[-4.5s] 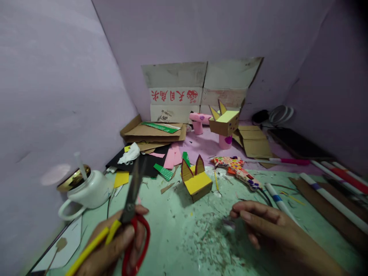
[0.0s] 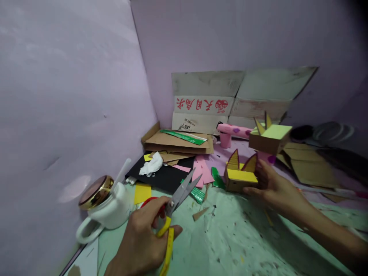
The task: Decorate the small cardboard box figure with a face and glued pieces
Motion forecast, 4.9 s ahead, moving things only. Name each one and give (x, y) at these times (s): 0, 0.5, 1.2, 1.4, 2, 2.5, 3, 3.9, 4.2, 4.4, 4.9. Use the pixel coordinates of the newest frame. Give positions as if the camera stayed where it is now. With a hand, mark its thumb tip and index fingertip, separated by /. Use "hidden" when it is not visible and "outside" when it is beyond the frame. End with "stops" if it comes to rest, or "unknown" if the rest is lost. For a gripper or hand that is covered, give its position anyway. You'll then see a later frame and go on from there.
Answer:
scissors with red and yellow handles: (168, 210) (191, 223) (218, 241) (215, 240) (201, 223) (198, 222) (270, 241) (264, 240) (260, 236) (271, 243) (273, 246)
left hand: (174, 225)/(172, 204) (187, 234)/(189, 211) (202, 250)/(211, 228) (196, 247)/(209, 226) (194, 233)/(196, 213) (201, 233)/(196, 213) outside/(277, 237) (304, 268)/(276, 239) (298, 267)/(272, 237) outside/(284, 246) outside/(284, 245)
right hand: (242, 184)/(245, 162) (269, 213)/(264, 213) (243, 231)/(236, 232) (245, 232)/(239, 232) (244, 252)/(238, 257) (252, 245)/(255, 254) (308, 251)/(308, 275) (306, 258)/(293, 266) (297, 273)/(281, 275) outside outside

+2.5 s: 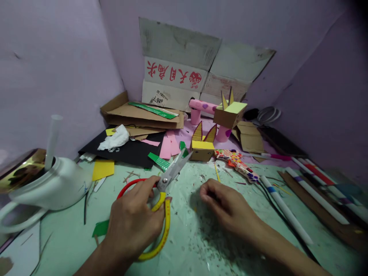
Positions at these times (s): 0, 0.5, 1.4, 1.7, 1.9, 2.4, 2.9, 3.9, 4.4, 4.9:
scissors with red and yellow handles: (160, 188) (214, 191) (210, 191) (208, 189) (214, 193) (215, 194) (215, 198) hidden hidden (210, 202)
left hand: (162, 196)/(159, 181) (241, 207)/(220, 187) (232, 204)/(218, 189) (229, 204)/(216, 188) (232, 209)/(223, 192) (236, 209)/(223, 192) (214, 205)/(221, 188) unknown
right hand: (202, 197)/(203, 203) (237, 192)/(234, 208) (235, 196)/(226, 205) (227, 208)/(217, 212) (230, 213)/(221, 217) (226, 212)/(227, 219) (247, 186)/(248, 197) (253, 196)/(251, 199) (254, 196)/(254, 202) (254, 197)/(253, 203)

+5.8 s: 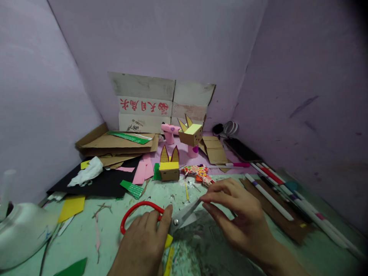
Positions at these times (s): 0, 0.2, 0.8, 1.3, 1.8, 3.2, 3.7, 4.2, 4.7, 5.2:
scissors with red and yellow handles: (174, 223) (173, 223) (175, 223) (171, 217) (171, 218) (170, 214) (173, 220) (176, 222) (156, 208) (148, 210)
left hand: (149, 242)/(170, 210) (149, 238)/(168, 210) (151, 229)/(170, 208) (150, 228)/(166, 204) (148, 235)/(167, 205) (148, 226)/(166, 197) (156, 220)/(172, 198) (160, 221)/(176, 200) (137, 227)/(156, 196) (171, 221)/(160, 211)
right hand: (208, 202)/(202, 204) (202, 205)/(195, 214) (197, 204)/(193, 210) (203, 203)/(197, 206) (196, 206)/(188, 211) (199, 207)/(196, 207) (202, 215)/(195, 211) (191, 218)/(193, 215) (204, 194)/(206, 196) (185, 223)/(185, 226)

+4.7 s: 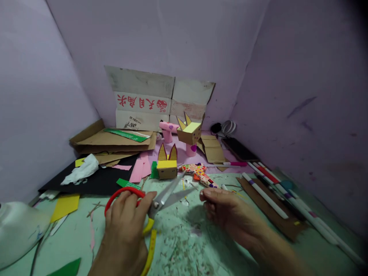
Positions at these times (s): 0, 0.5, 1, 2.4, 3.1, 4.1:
scissors with red and yellow handles: (154, 206) (145, 209) (155, 212) stops
left hand: (133, 226)/(154, 195) (169, 220)/(157, 210) (178, 232)/(166, 215) (174, 238)/(168, 219) (174, 238)/(166, 216) (175, 230)/(164, 212)
right hand: (202, 192)/(204, 194) (183, 222)/(183, 224) (175, 229)/(177, 236) (177, 240)/(176, 249) (182, 235)/(180, 242) (177, 235)/(171, 238)

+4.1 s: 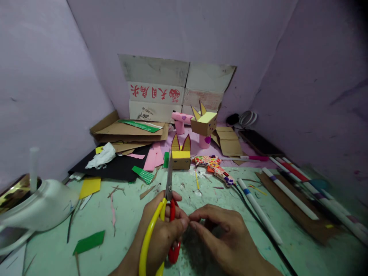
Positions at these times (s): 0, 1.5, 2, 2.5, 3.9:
scissors with red and yellow handles: (168, 199) (187, 210) (187, 212) (187, 213) (164, 196)
left hand: (190, 216)/(178, 199) (172, 219)/(186, 194) (171, 221)/(184, 197) (169, 223)/(185, 199) (185, 208)/(176, 197)
right hand: (191, 221)/(185, 223) (205, 198)/(205, 202) (204, 200)/(207, 201) (201, 203)/(207, 205) (193, 210)/(191, 220)

